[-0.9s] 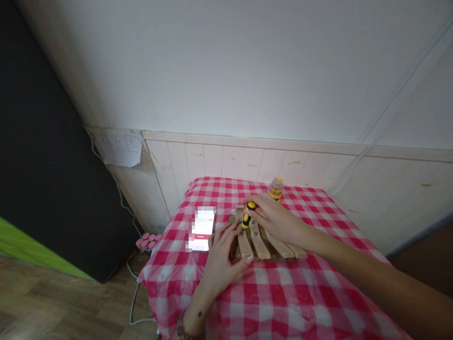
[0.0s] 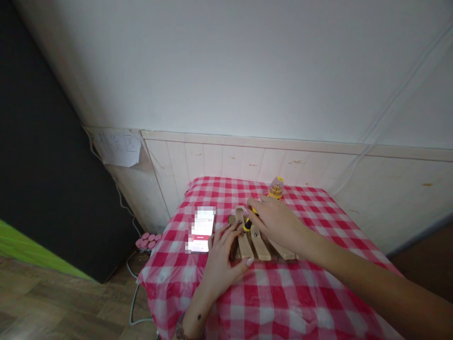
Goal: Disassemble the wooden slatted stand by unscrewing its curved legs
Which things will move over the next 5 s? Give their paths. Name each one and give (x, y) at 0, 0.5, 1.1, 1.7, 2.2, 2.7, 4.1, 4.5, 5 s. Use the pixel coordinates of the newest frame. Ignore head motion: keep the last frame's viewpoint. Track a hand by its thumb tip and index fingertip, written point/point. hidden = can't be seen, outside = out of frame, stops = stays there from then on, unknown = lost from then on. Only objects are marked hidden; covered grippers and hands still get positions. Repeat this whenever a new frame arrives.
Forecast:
right hand: (244, 210)/(245, 213) (243, 216)/(241, 217) (246, 215)/(238, 214) (247, 213)/(243, 217) (242, 213)/(237, 211) (239, 220)/(242, 221) (245, 209)/(238, 212) (249, 217)/(239, 220) (246, 207)/(245, 204)

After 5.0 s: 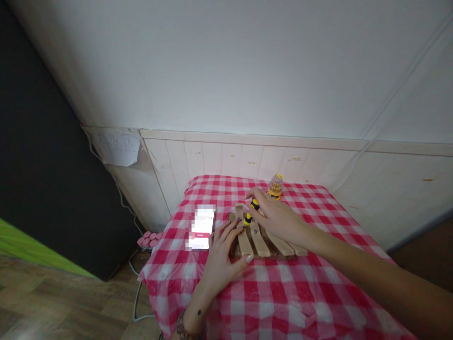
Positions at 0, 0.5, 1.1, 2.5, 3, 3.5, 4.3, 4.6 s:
yellow and black screwdriver: (252, 211) (247, 215) (252, 216) (252, 212) (248, 217) (248, 222) (247, 216) (247, 221)
right hand: (245, 204)/(245, 201) (246, 211)/(237, 214) (248, 203)/(242, 205) (246, 205)/(248, 204) (240, 216)/(239, 218) (243, 209)/(241, 214) (237, 211)/(239, 215) (243, 211)/(241, 215)

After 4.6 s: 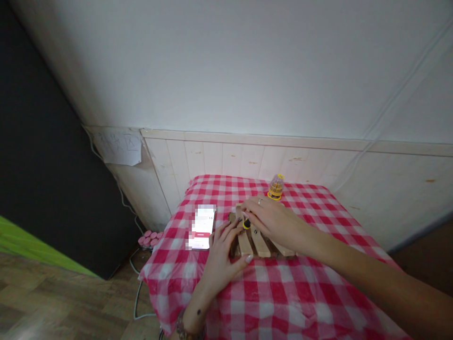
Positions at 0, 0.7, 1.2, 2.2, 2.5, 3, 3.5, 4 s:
right hand: (243, 210)/(242, 215) (239, 206)/(234, 211) (243, 210)/(239, 207) (243, 206)/(245, 209) (243, 214)/(241, 215) (240, 219)/(226, 216) (238, 207)/(231, 201) (239, 212)/(235, 201)

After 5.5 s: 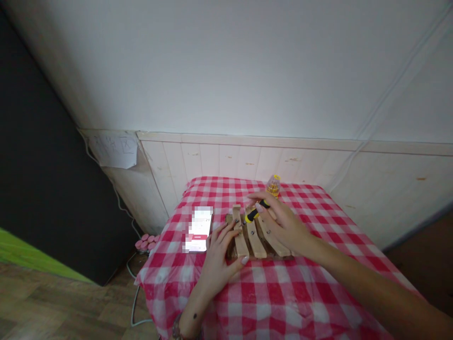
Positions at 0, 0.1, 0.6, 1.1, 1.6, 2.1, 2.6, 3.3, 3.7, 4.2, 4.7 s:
yellow and black screwdriver: (256, 212) (276, 205) (310, 238) (310, 251) stops
small metal screw: hidden hidden (276, 221) (276, 221) (276, 221) (275, 220) (276, 220) (276, 221) (276, 220) (277, 220) (295, 210)
right hand: (258, 204)/(249, 199) (281, 197)/(272, 193) (314, 247)/(298, 236) (295, 218)/(290, 218) (275, 215)/(276, 216) (276, 218)/(271, 216) (274, 214)/(275, 215) (277, 219)/(267, 218) (277, 216)/(278, 215) (277, 218)/(271, 217) (295, 206)/(290, 209)

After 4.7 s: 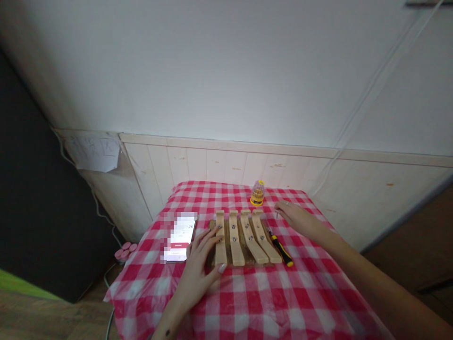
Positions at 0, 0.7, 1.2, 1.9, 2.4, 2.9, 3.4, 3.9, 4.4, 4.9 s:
right hand: (277, 211)/(272, 213) (265, 221)/(271, 229) (258, 235)/(262, 240) (259, 233)/(264, 236) (260, 236)/(262, 239) (260, 236)/(263, 240) (260, 234)/(265, 240) (260, 235)/(265, 236) (260, 237)/(258, 239) (259, 234)/(267, 239)

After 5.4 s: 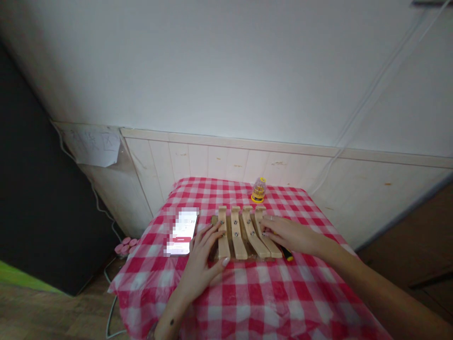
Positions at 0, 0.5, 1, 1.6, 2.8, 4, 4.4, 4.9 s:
small metal screw: (264, 230) (264, 230) (263, 229) (278, 216) hidden hidden hidden hidden
right hand: (264, 233)/(259, 235) (262, 229)/(264, 233) (265, 225)/(259, 230) (280, 213)/(280, 221) (250, 216)/(248, 218) (249, 217)/(250, 220) (249, 218)/(247, 218) (253, 215)/(253, 220)

